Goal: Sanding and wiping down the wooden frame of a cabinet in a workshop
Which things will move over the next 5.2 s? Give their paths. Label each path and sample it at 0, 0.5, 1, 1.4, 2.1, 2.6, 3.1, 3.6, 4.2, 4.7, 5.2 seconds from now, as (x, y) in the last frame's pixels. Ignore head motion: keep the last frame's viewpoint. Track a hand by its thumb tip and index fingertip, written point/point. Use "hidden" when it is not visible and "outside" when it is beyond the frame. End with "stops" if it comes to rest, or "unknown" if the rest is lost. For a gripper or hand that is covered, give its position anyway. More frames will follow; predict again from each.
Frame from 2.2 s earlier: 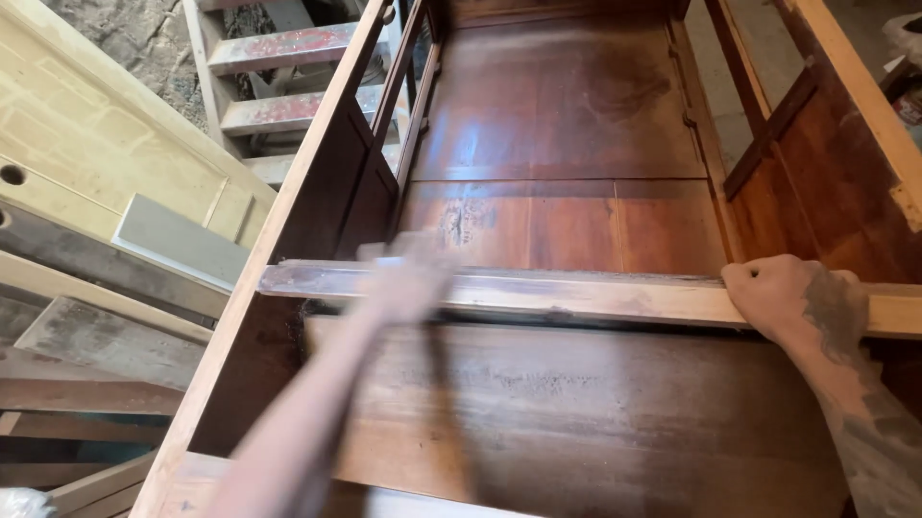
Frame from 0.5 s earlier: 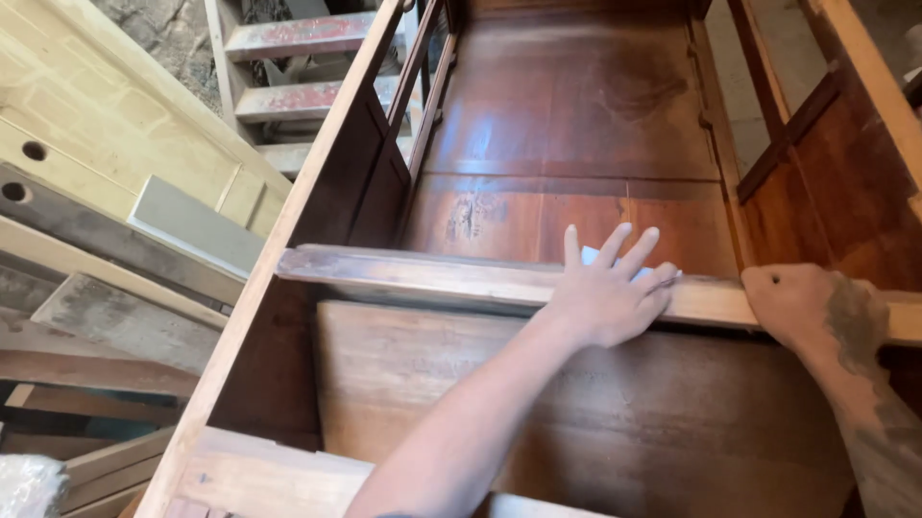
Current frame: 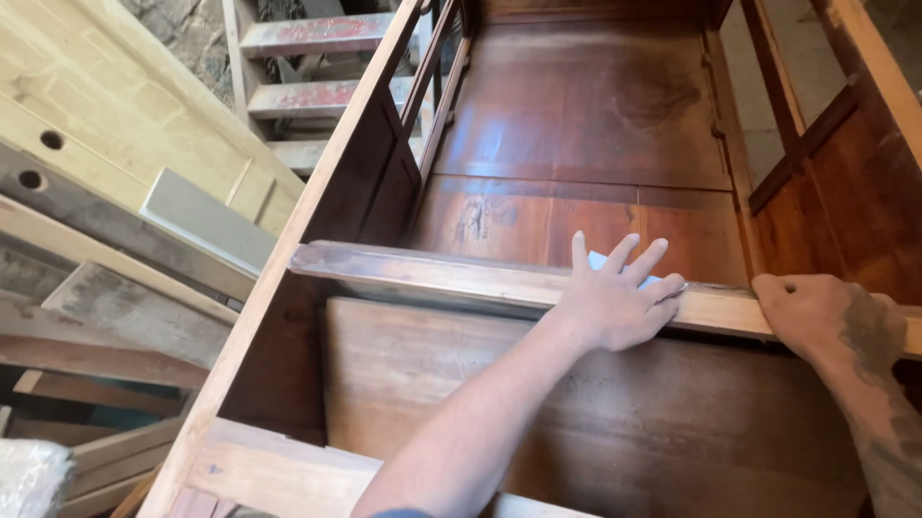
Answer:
folded pale blue-white sandpaper: (617, 270) (597, 270) (629, 269) (555, 260) (564, 263) (571, 267) (547, 260) (562, 263) hidden hidden hidden
left hand: (663, 300)/(669, 282) (647, 300)/(651, 282) (674, 301)/(683, 283) (609, 293)/(622, 267) (606, 294)/(627, 269) (610, 305)/(636, 276) (590, 294)/(609, 279) (598, 299)/(612, 290) (456, 276)/(476, 250) (455, 273)/(472, 257) (464, 283)/(464, 275)
right hand: (768, 283)/(766, 316) (772, 285)/(769, 332) (773, 286)/(777, 337) (771, 288)/(786, 336) (779, 290)/(781, 338) (778, 291)/(775, 340) (782, 289)/(785, 339) (779, 293)/(774, 338) (794, 279)/(792, 340) (783, 278)/(790, 330) (787, 275)/(779, 329)

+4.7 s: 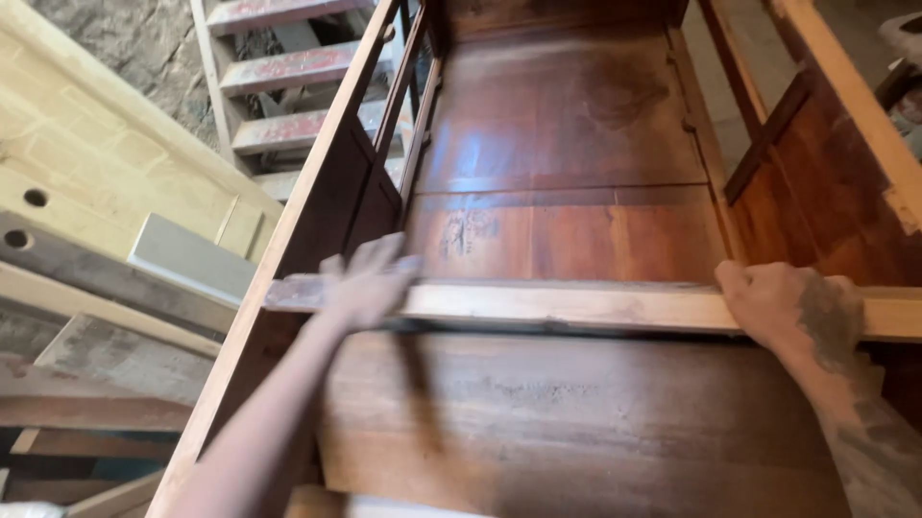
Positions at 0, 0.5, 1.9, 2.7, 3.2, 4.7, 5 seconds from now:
folded pale blue-white sandpaper: hidden hidden (560, 307) (359, 288) hidden hidden (574, 274)
left hand: (423, 286)/(441, 269) (433, 296)/(433, 287) (591, 327)/(597, 306) (414, 309)/(411, 281) (338, 305)/(347, 281) (488, 293)/(494, 263) (606, 306)/(627, 277)
right hand: (735, 262)/(750, 311) (738, 259)/(739, 311) (723, 250)/(756, 287) (710, 250)/(737, 326) (715, 248)/(737, 304) (735, 254)/(751, 321) (725, 254)/(737, 316)

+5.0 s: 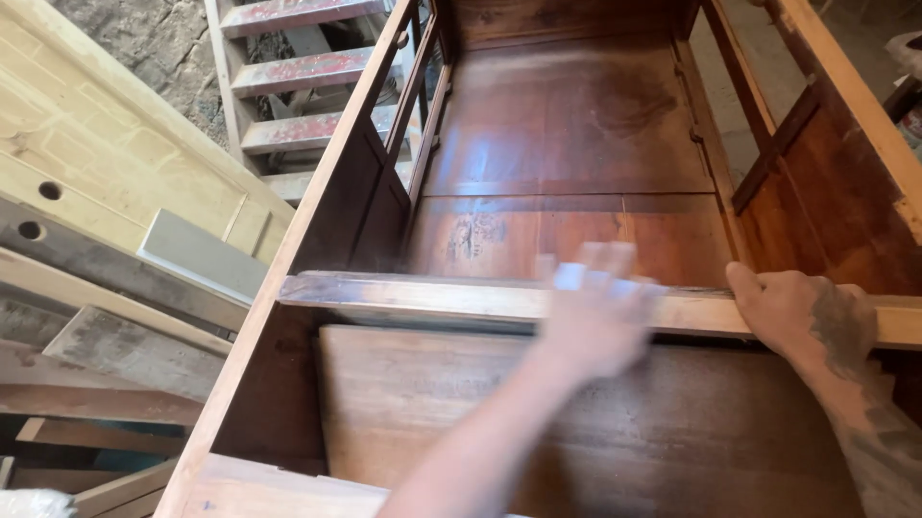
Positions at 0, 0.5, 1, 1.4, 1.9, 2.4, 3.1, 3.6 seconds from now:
folded pale blue-white sandpaper: (588, 281) (579, 283) (579, 286) (469, 290) (432, 290) (438, 322) (451, 391) (746, 315)
left hand: (619, 313)/(639, 285) (608, 317)/(623, 282) (605, 320)/(621, 288) (506, 319)/(507, 302) (481, 300)/(484, 274) (384, 317)/(392, 301) (479, 347)/(499, 369) (446, 313)/(431, 279)
right hand: (738, 264)/(749, 326) (724, 256)/(758, 306) (727, 256)/(764, 299) (719, 257)/(752, 325) (728, 258)/(750, 311) (647, 292)/(668, 296) (462, 412)/(440, 388) (687, 326)/(688, 301)

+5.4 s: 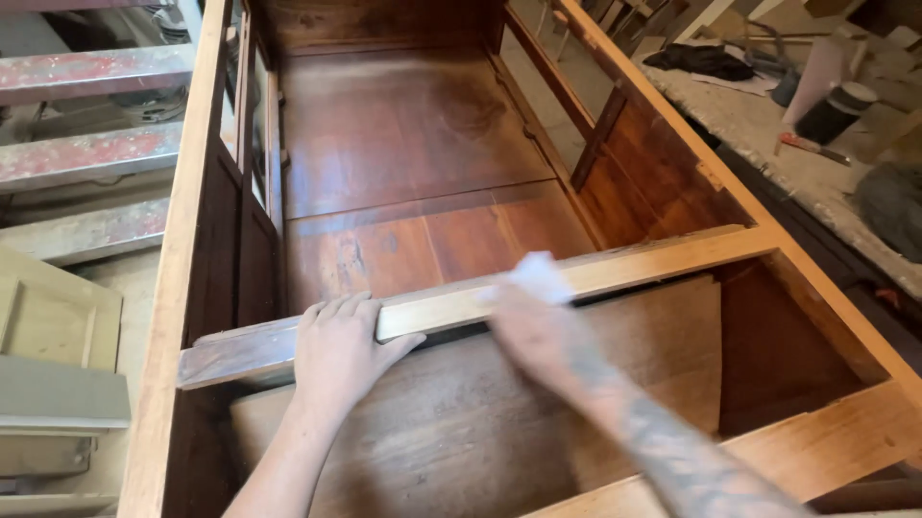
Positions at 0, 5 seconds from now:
folded pale blue-white sandpaper: (536, 281) (467, 299)
right hand: (490, 313)/(486, 299) (440, 369)/(443, 354)

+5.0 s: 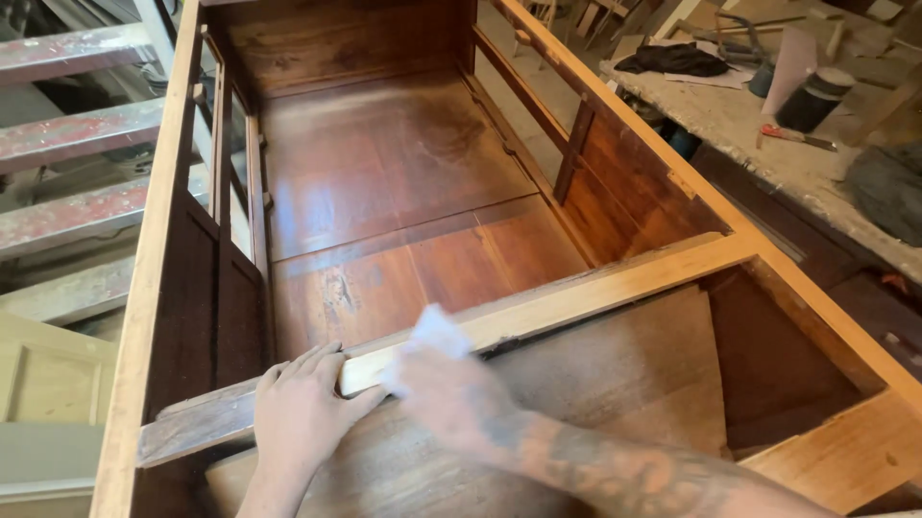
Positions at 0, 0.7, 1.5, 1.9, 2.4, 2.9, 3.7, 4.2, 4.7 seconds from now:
folded pale blue-white sandpaper: (432, 340) (421, 333) (605, 283) (351, 349) (230, 394) (217, 402) (201, 413) (176, 419) (188, 413)
left hand: (384, 389)/(347, 365) (380, 386)/(344, 354) outside outside outside outside (116, 461)/(133, 434) (235, 333)/(218, 354) (227, 320)/(186, 346)
right hand: (407, 417)/(412, 399) (415, 358)/(413, 346) (621, 313)/(602, 292) (332, 381)/(334, 379) (200, 420)/(235, 399) (215, 440)/(221, 404) (164, 454)/(178, 440) (170, 464)/(185, 414) (155, 453)/(170, 428)

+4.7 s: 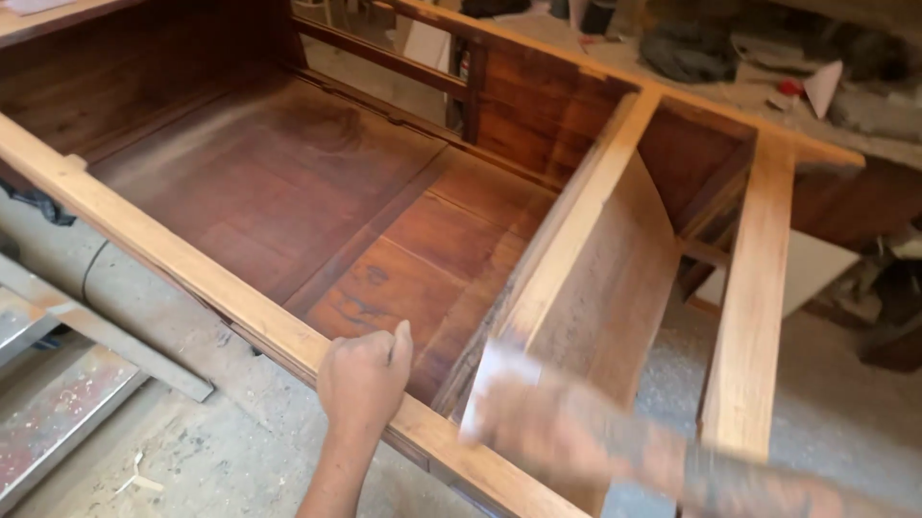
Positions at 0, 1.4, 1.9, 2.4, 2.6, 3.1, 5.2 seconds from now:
folded pale blue-white sandpaper: (497, 383) (570, 281) (530, 326) (449, 437) (544, 289) (455, 448) (462, 493)
left hand: (403, 331)/(380, 378) (389, 352)/(387, 377) (383, 353)/(380, 377) (386, 356)/(381, 379) (389, 348)/(386, 373) (392, 338)/(386, 375) (425, 356)/(389, 389)
right hand: (507, 421)/(484, 409) (550, 341)/(544, 326) (525, 382)/(502, 353) (472, 453)/(443, 463) (519, 374)/(502, 355) (488, 459)/(466, 435) (502, 498)/(474, 458)

